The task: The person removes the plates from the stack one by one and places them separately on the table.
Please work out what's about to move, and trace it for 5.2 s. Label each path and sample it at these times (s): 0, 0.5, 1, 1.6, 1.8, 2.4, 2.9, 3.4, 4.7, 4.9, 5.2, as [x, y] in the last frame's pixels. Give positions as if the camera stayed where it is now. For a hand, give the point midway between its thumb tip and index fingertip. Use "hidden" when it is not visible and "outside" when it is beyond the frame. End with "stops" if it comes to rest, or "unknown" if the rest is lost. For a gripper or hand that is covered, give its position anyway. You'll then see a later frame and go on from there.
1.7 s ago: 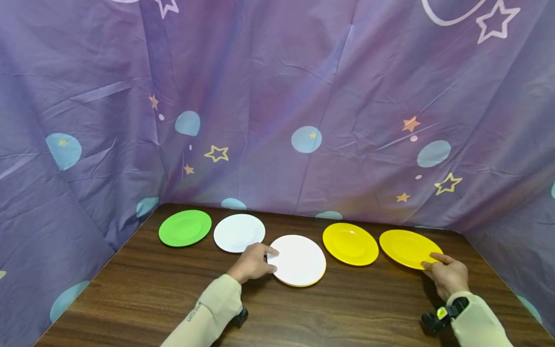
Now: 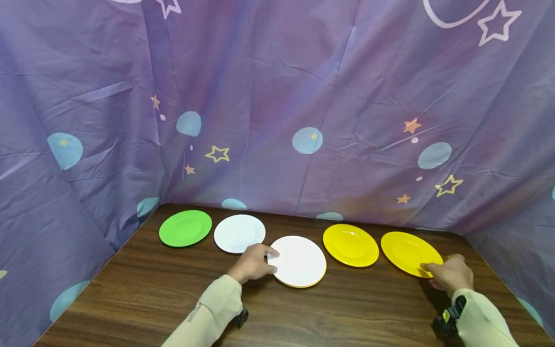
white plate: [297, 260] [297, 260] [297, 260] [297, 260] [297, 260] [296, 262] [295, 262] [293, 262] [283, 265] [280, 266] [276, 270]
left hand: [285, 261] [285, 261] [284, 261] [283, 261] [283, 261] [283, 261] [282, 261] [281, 261] [274, 262] [271, 262] [268, 264]
right hand: [438, 262] [423, 244] [368, 245] [336, 255] [330, 259] [329, 263] stops

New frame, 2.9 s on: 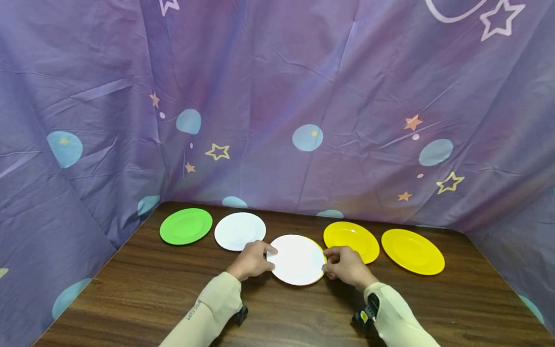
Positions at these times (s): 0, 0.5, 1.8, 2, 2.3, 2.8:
white plate: [296, 259] [294, 260] [283, 263] [280, 264] [277, 267] [261, 285]
left hand: [283, 258] [282, 258] [275, 260] [272, 260] [269, 261] [253, 271]

